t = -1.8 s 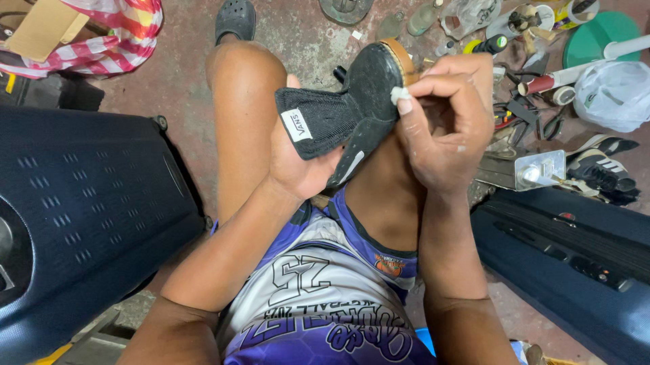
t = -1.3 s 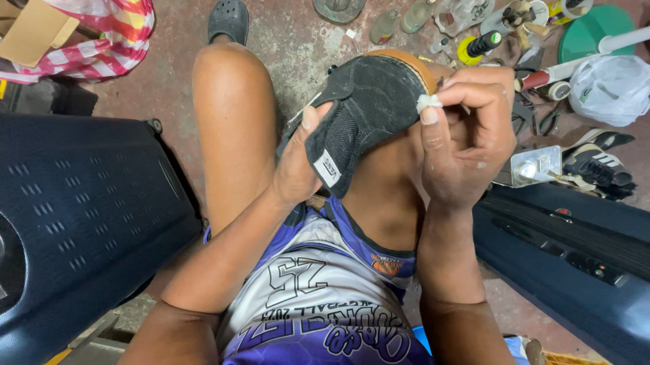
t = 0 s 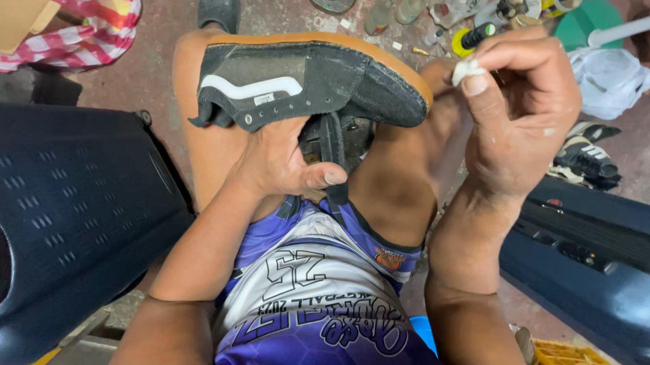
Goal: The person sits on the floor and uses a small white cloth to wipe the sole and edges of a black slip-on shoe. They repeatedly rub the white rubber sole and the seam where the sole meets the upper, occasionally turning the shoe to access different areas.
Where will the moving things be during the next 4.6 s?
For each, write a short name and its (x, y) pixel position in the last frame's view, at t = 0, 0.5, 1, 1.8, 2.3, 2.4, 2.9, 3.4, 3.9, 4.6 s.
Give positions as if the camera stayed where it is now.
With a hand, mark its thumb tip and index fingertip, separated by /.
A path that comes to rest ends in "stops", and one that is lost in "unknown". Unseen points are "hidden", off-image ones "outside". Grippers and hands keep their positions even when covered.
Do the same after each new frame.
black Vans shoe with gum sole: (310, 81) (311, 72) (328, 101) (353, 89) (340, 95) (339, 98) (343, 116) (343, 98) (343, 110) (310, 90)
small white cloth: (466, 71) (408, 97) (387, 92) (429, 100) (407, 102) (411, 110) (407, 83) (387, 89) (374, 82) (369, 73)
left hand: (347, 181)/(338, 90) (333, 165)/(333, 87) (353, 201)/(361, 126) (295, 75)/(344, 73) (254, 59)/(306, 74) (255, 67)/(311, 76) (282, 105)/(324, 92) (252, 60)/(310, 59) (256, 46)/(321, 43) (197, 46)/(290, 35)
right hand: (455, 71)/(466, 64) (420, 98)/(426, 92) (394, 88)/(395, 82) (427, 93)/(442, 92) (414, 97)/(424, 94) (417, 102)/(430, 96) (416, 81)/(416, 71) (396, 83)/(403, 82) (389, 73)/(392, 71) (369, 81)/(370, 73)

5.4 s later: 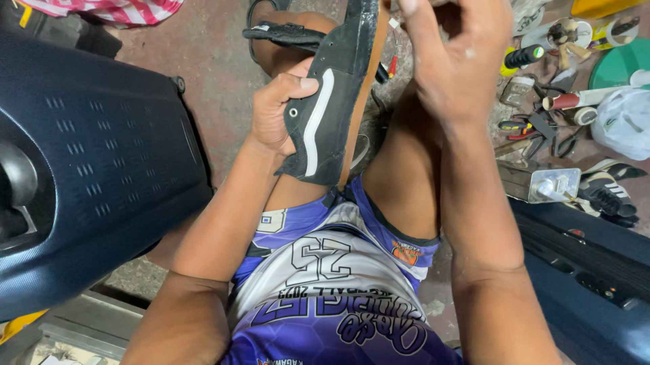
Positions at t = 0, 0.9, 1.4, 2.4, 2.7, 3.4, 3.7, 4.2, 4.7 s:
black Vans shoe with gum sole: (340, 81) (333, 83) (331, 85) (327, 89) (324, 89) (336, 88) (345, 72) (391, 47) (389, 62)
small white cloth: hidden (357, 44) (346, 88) (353, 67) (345, 137) (398, 110) (421, 98) (442, 97) (424, 33)
left hand: (307, 82)/(343, 62) (305, 82)/(340, 47) (311, 85)/(340, 42) (302, 80)/(335, 59) (299, 83)/(333, 58) (306, 100)/(348, 60) (311, 56)/(351, 46) (390, 75)/(399, 61) (368, 64)/(387, 65)
right hand: outside (374, 50)/(372, 48) (358, 90)/(358, 82) (372, 73)/(361, 69) (359, 123)/(356, 123) outside/(450, 13) (430, 99)/(425, 94) (441, 108)/(443, 98) (431, 43)/(433, 35)

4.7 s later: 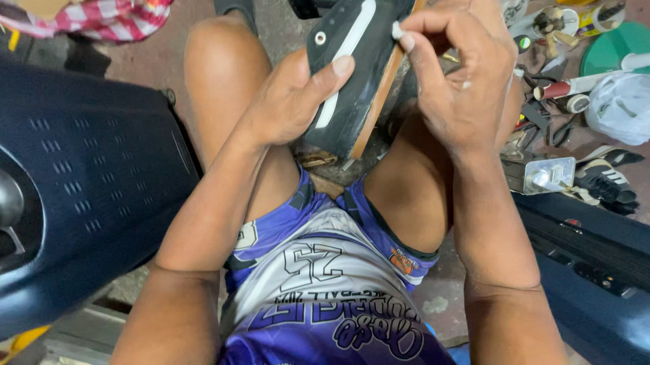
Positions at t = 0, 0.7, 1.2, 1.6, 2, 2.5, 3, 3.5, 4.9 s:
black Vans shoe with gum sole: (366, 61) (344, 67) (340, 69) (332, 65) (346, 68) (335, 70) (335, 72) (358, 27) (333, 61)
small white cloth: (398, 30) (341, 117) (371, 70) (341, 134) (396, 7) (335, 97) (341, 98) (427, 31) (348, 80)
left hand: (344, 65)/(365, 64) (328, 54)/(348, 56) (321, 57)/(341, 56) (310, 65)/(329, 57) (319, 78)/(339, 66) (312, 63)/(335, 60) (323, 44)/(331, 54) (343, 49)/(348, 11) (325, 55)/(335, 35)
right hand: (405, 41)/(406, 33) (345, 105)/(347, 102) (377, 68)/(379, 69) (353, 118)/(351, 113) (420, 15)/(417, 7) (344, 89)/(343, 85) (353, 100)/(347, 98) (433, 41)/(435, 33) (354, 74)/(357, 73)

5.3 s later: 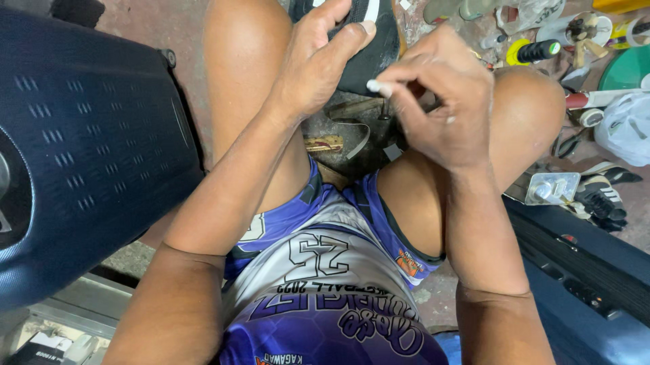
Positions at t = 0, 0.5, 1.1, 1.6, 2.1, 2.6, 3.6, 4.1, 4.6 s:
black Vans shoe with gum sole: (371, 43) (378, 42) (384, 46) (370, 43) (410, 6) (404, 23) (388, 30) (380, 29) (400, 25)
small white cloth: (374, 86) (412, 35) (436, 5) (382, 64) (505, 10) (444, 17) (446, 21) (403, 39) (488, 11)
left hand: (366, 24)/(375, 16) (357, 38)/(372, 21) (335, 84)/(380, 14) (351, 48)/(369, 25) outside (387, 4)/(387, 12) outside outside (392, 18)/(400, 8)
right hand: (382, 79)/(387, 73) (418, 37)/(426, 39) (445, 4)/(452, 12) (388, 66)/(393, 61) (509, 26)/(506, 13) (455, 22)/(450, 19) (444, 27)/(447, 27) (408, 47)/(414, 39) (497, 20)/(495, 10)

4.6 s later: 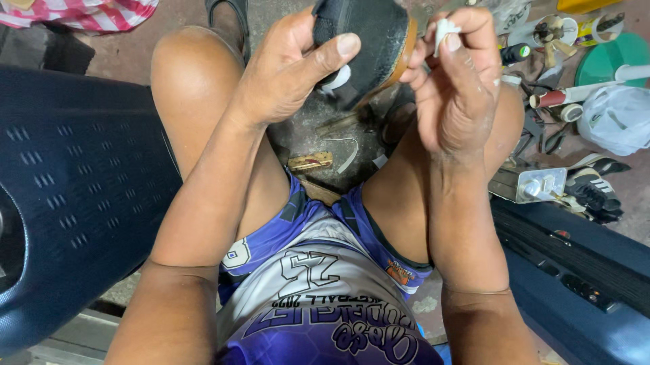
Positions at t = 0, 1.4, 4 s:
black Vans shoe with gum sole: (366, 49) (358, 72) (355, 84)
small white cloth: (444, 31) (378, 69) (413, 73)
left hand: (355, 44)/(365, 34) (331, 8)/(353, 6) (324, 4)/(346, 11)
right hand: (452, 39)/(451, 30) (384, 70)/(391, 67) (420, 73)/(427, 68)

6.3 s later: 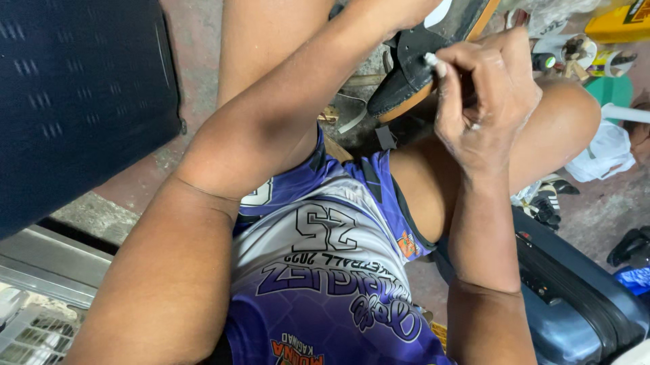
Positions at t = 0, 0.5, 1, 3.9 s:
black Vans shoe with gum sole: hidden hidden (502, 37) (489, 83)
small white cloth: (431, 60) (423, 64) (555, 60) (538, 81)
right hand: (442, 68)/(440, 68) (437, 62)/(437, 55) (561, 58)/(557, 44) (540, 82)/(553, 82)

